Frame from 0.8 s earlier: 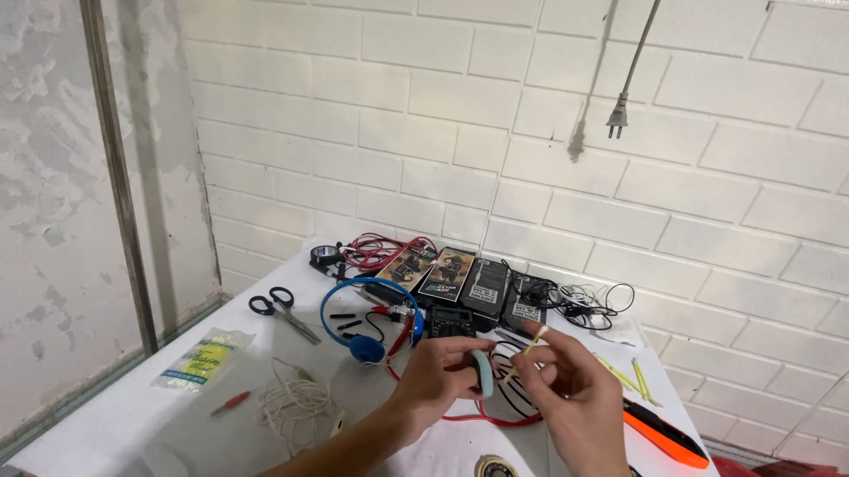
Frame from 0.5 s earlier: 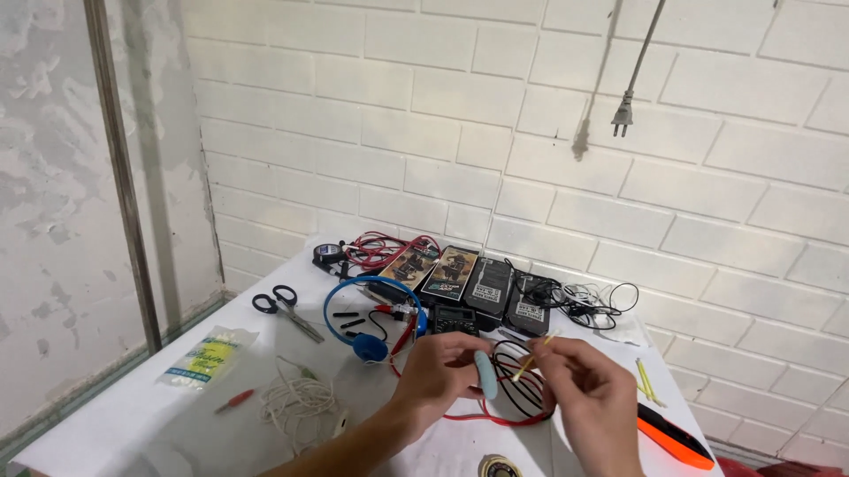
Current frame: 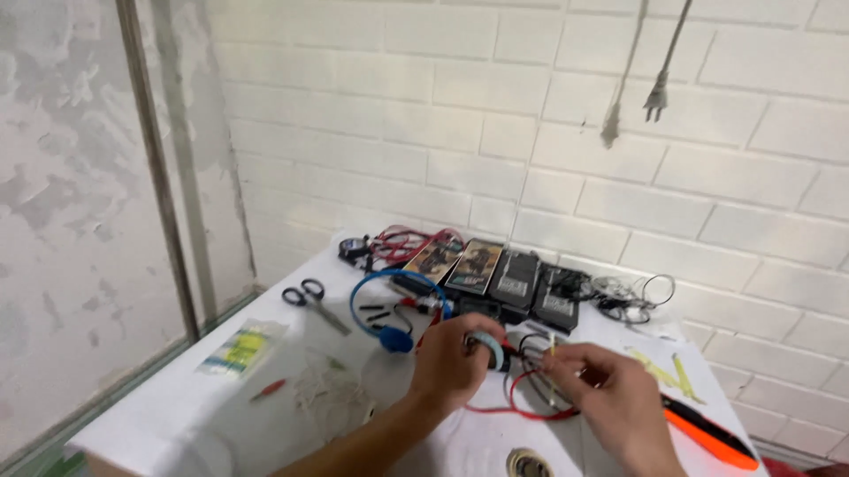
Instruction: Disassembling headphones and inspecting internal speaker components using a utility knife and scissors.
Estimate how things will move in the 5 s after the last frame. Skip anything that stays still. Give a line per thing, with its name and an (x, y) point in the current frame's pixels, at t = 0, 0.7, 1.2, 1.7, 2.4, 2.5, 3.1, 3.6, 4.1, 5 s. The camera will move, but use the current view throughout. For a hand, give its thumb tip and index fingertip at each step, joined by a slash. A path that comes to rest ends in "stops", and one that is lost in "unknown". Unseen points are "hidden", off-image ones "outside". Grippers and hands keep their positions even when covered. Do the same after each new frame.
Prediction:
light blue round headphone earcup: (487, 350) (506, 346) (513, 348) (541, 374) (536, 375) (534, 378) (531, 342) (534, 364) stops
yellow cotton swab: (552, 367) (545, 365) (566, 348) (563, 343) (553, 360) (548, 363) (552, 335) (566, 349) (554, 351) (551, 348)
left hand: (477, 350)/(504, 341) (516, 350)/(523, 342) (502, 315)/(530, 342) (535, 357)/(549, 342) (535, 357)/(545, 352) (537, 364)/(547, 348) (526, 362)/(546, 336) (539, 362)/(553, 344) (539, 354)/(551, 342) (535, 379)/(547, 337)
right hand: (546, 365)/(547, 366) (543, 359)/(532, 355) (566, 349)/(558, 337) (566, 351)/(566, 344) (557, 361)/(553, 352) (554, 363)/(549, 355) (555, 347)/(549, 343) (569, 354)/(565, 344) (560, 357)/(555, 349) (556, 345)/(547, 356)

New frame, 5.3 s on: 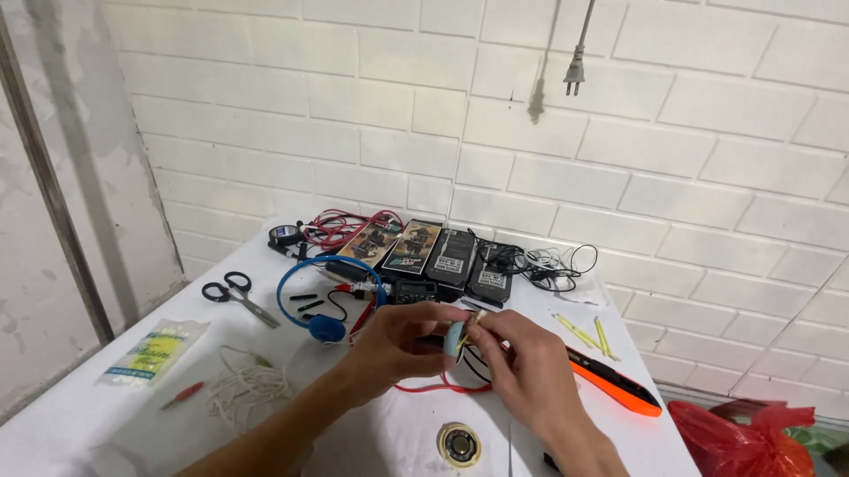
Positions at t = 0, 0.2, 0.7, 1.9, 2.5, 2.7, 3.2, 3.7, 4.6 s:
light blue round headphone earcup: (455, 339) (456, 342) (453, 339) (459, 340) (469, 347) (462, 344) (444, 327) (436, 315) (452, 327)
yellow cotton swab: (470, 330) (475, 331) (468, 328) (485, 315) (483, 323) (484, 321) (467, 342) (461, 335) hidden
left hand: (457, 364)/(469, 318) (456, 364)/(470, 320) (455, 359)/(464, 318) (461, 363)/(470, 316) (466, 382)/(479, 323) (455, 335)/(472, 310) (433, 328)/(459, 310) (448, 328)/(456, 288) (465, 340)/(456, 288)
right hand: (476, 330)/(467, 330) (478, 322)/(471, 340) (472, 327)/(467, 351) (477, 318)/(467, 346) (497, 316)/(483, 323) (484, 319)/(477, 333) (454, 344)/(456, 344) (457, 333)/(455, 330) (459, 348)/(453, 339)

